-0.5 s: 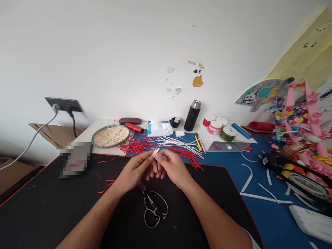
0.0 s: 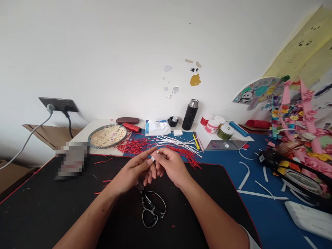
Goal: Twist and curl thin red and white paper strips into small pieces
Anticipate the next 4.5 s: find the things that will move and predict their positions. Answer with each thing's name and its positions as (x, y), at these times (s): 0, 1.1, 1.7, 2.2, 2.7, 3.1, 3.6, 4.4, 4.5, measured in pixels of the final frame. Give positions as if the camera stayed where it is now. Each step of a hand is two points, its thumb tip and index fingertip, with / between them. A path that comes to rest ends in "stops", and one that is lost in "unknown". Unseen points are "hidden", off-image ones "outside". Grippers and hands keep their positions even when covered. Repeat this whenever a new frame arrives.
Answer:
thin white paper strip: (153, 159) (148, 165) (148, 162) (150, 162) (149, 163) (149, 162) (151, 163) stops
left hand: (154, 160)/(160, 149) (152, 160)/(151, 171) (151, 157)/(148, 166) (154, 158)/(156, 169) (155, 160)/(156, 171) (156, 161)/(156, 170) (156, 161)/(158, 171) (160, 162)/(161, 169) (160, 161)/(160, 169)

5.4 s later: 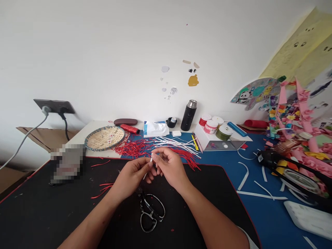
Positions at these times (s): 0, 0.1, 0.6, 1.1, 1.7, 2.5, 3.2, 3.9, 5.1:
thin white paper strip: (151, 163) (151, 163) (150, 164) (149, 166) (149, 168) (149, 166) (150, 164) (150, 167) (144, 158)
left hand: (157, 162)/(158, 172) (158, 163)/(158, 173) (156, 163)/(156, 169) (156, 165)/(155, 173) (156, 168)/(158, 174) (156, 165)/(156, 172) (158, 163)/(156, 175) (157, 165)/(156, 174) (148, 161)/(150, 160)
right hand: (152, 154)/(152, 155) (152, 154)/(151, 157) (154, 151)/(153, 157) (152, 155)/(151, 159) (151, 155)/(149, 159) (152, 153)/(150, 156) (151, 155)/(152, 161) stops

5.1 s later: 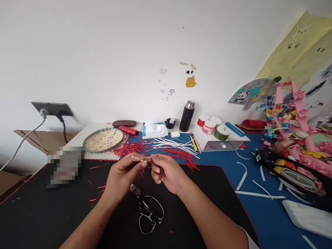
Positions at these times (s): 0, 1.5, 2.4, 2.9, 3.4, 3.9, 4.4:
thin white paper strip: (142, 160) (147, 158) (152, 156) (151, 157) (147, 160) (148, 160) (145, 160)
left hand: (146, 163)/(148, 161) (150, 161)/(148, 172) (148, 159)/(147, 162) (146, 160)/(144, 156) (141, 157)/(141, 156) (143, 159)/(144, 155) (142, 156)/(143, 155)
right hand: (151, 155)/(152, 162) (146, 160)/(146, 160) (147, 157)/(147, 160) (147, 158)/(146, 161) (144, 162)/(144, 159) (146, 162)/(144, 164) (144, 165)/(141, 161)

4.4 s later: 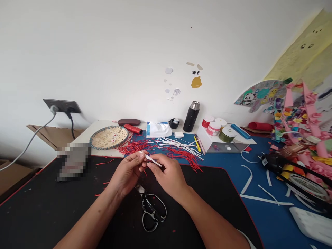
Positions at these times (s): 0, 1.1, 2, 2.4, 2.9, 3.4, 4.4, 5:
left hand: (147, 154)/(147, 154) (143, 153)/(145, 155) (150, 159)/(147, 164) (150, 158)/(147, 164) (152, 161)/(148, 165) (152, 160)/(148, 164) (150, 161)/(149, 162) (149, 157)/(147, 159)
right hand: (149, 163)/(146, 160) (148, 166)/(143, 160) (149, 162)/(149, 168) (148, 161)/(151, 165) (149, 162)/(151, 166) (149, 163)/(151, 167) (146, 164)/(150, 168) (147, 163)/(149, 168)

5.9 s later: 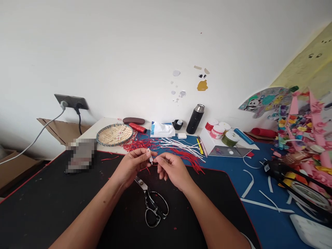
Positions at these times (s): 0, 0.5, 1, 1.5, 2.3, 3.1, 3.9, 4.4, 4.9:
thin white paper strip: (151, 158) (155, 159) (157, 161) (157, 158) (155, 157) (155, 158) (155, 159) (157, 157) (157, 156)
left hand: (153, 153)/(152, 156) (160, 160)/(160, 150) (162, 162)/(163, 152) (159, 159)/(156, 158) (159, 158)/(157, 156) (158, 159)/(156, 156) stops

